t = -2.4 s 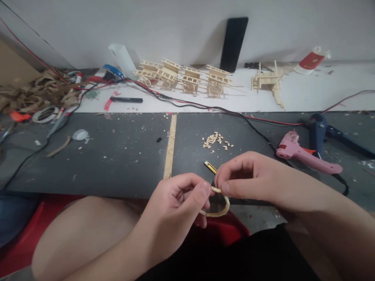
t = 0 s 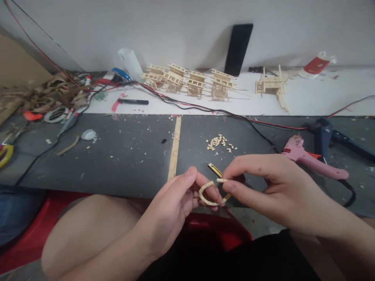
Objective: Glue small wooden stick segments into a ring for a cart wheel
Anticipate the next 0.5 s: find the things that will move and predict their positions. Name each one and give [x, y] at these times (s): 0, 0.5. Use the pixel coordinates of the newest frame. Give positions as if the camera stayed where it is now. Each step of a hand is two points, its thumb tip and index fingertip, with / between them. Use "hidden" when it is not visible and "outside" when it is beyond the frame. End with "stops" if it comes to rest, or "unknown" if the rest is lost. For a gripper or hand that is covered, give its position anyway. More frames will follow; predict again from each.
left hand: [198, 165]/[216, 199] [205, 172]/[217, 201]
right hand: [220, 192]/[224, 195] [220, 182]/[224, 193]

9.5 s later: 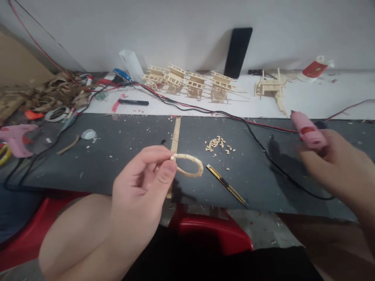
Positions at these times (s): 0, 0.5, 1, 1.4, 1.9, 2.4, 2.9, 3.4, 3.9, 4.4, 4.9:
segmented wooden ring: [187, 165] [208, 178] [204, 180] [204, 186] [209, 194] [211, 195] [212, 194] [209, 194] [207, 191] [207, 196] [207, 196]
pink hot glue gun with orange trigger: [309, 133] [269, 153] [258, 156] stops
small wooden stick segment: hidden hidden hidden [226, 171] [213, 189] [214, 190] [214, 191] [213, 192] [211, 191] hidden hidden
left hand: [174, 162]/[175, 159] [191, 177]/[195, 179] [190, 175]/[194, 179] [194, 181]/[200, 185] [203, 192]/[212, 194] [204, 194]/[213, 197] [206, 194]/[215, 198] [208, 194]/[213, 201] [202, 191]/[206, 196] [212, 199]/[217, 196] [210, 199]/[211, 180]
right hand: [297, 144]/[296, 144] [258, 159]/[260, 151] [233, 169]/[233, 178] [230, 167]/[226, 176] [221, 187]/[218, 197] [227, 188]/[226, 203] [225, 190]/[223, 205] [225, 191]/[224, 208] [226, 189]/[222, 195] [224, 191]/[223, 209] [225, 192]/[224, 208]

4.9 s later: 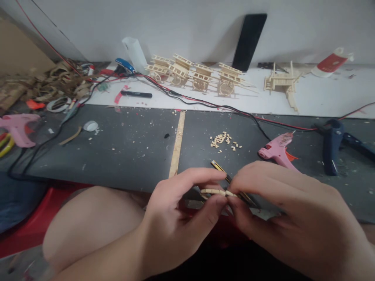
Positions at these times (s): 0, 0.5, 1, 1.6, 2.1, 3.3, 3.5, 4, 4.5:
segmented wooden ring: [219, 194] [220, 190] [222, 186] [225, 180] [236, 167] [279, 145] [265, 153] [245, 170] [248, 170]
left hand: [221, 197]/[225, 176] [215, 200]/[216, 157] [166, 147]/[168, 134] [153, 142]/[161, 143] [170, 152]/[180, 150] [199, 162]/[198, 174] [196, 154]/[192, 172] [195, 149]/[189, 171] [204, 159]/[186, 181]
right hand: [240, 189]/[238, 207] [242, 189]/[242, 207] [243, 182]/[238, 194] [244, 176]/[238, 186] [256, 165]/[251, 169] [298, 144]/[295, 147] [289, 152]/[283, 155] [269, 165]/[266, 172] [269, 162]/[268, 170]

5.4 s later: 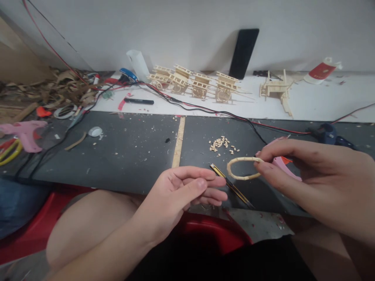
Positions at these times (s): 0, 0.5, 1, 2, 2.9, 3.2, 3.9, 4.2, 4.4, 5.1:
segmented wooden ring: [245, 169] [243, 169] [243, 169] [245, 176] [223, 198] [225, 194] [223, 196] [224, 194] [225, 193] [223, 197]
left hand: [213, 178]/[216, 177] [214, 185]/[213, 183] [218, 193]/[201, 192] [186, 198]/[193, 174] [219, 202]/[228, 199] [222, 209]/[232, 209] [223, 214]/[232, 216] [222, 211]/[238, 213] [224, 214]/[241, 215] [218, 203]/[225, 201]
right hand: [263, 160]/[259, 167] [260, 163]/[258, 167] [260, 163]/[259, 167] [262, 165]/[263, 173] [240, 196]/[241, 209] [234, 211]/[231, 205] [235, 208]/[230, 215] [238, 206]/[234, 215] [238, 206]/[236, 219] [236, 194]/[231, 209]

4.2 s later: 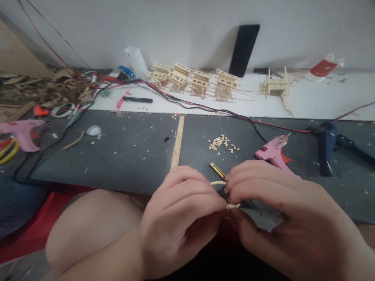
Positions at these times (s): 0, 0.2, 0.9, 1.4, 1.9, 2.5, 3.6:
segmented wooden ring: [224, 194] [224, 194] [222, 198] [219, 195] [219, 199] [221, 198] [213, 205]
left hand: [221, 212]/[238, 215] [224, 215]/[241, 217] [218, 204]/[224, 202] [218, 205]/[220, 194] [219, 207]/[224, 196] [221, 210]/[229, 190] [208, 187]/[214, 192]
right hand: [238, 206]/[234, 216] [238, 207]/[236, 220] [236, 195]/[231, 210] [237, 192]/[230, 208] [236, 195]/[231, 212] [236, 192]/[232, 210] [269, 154]/[267, 145]

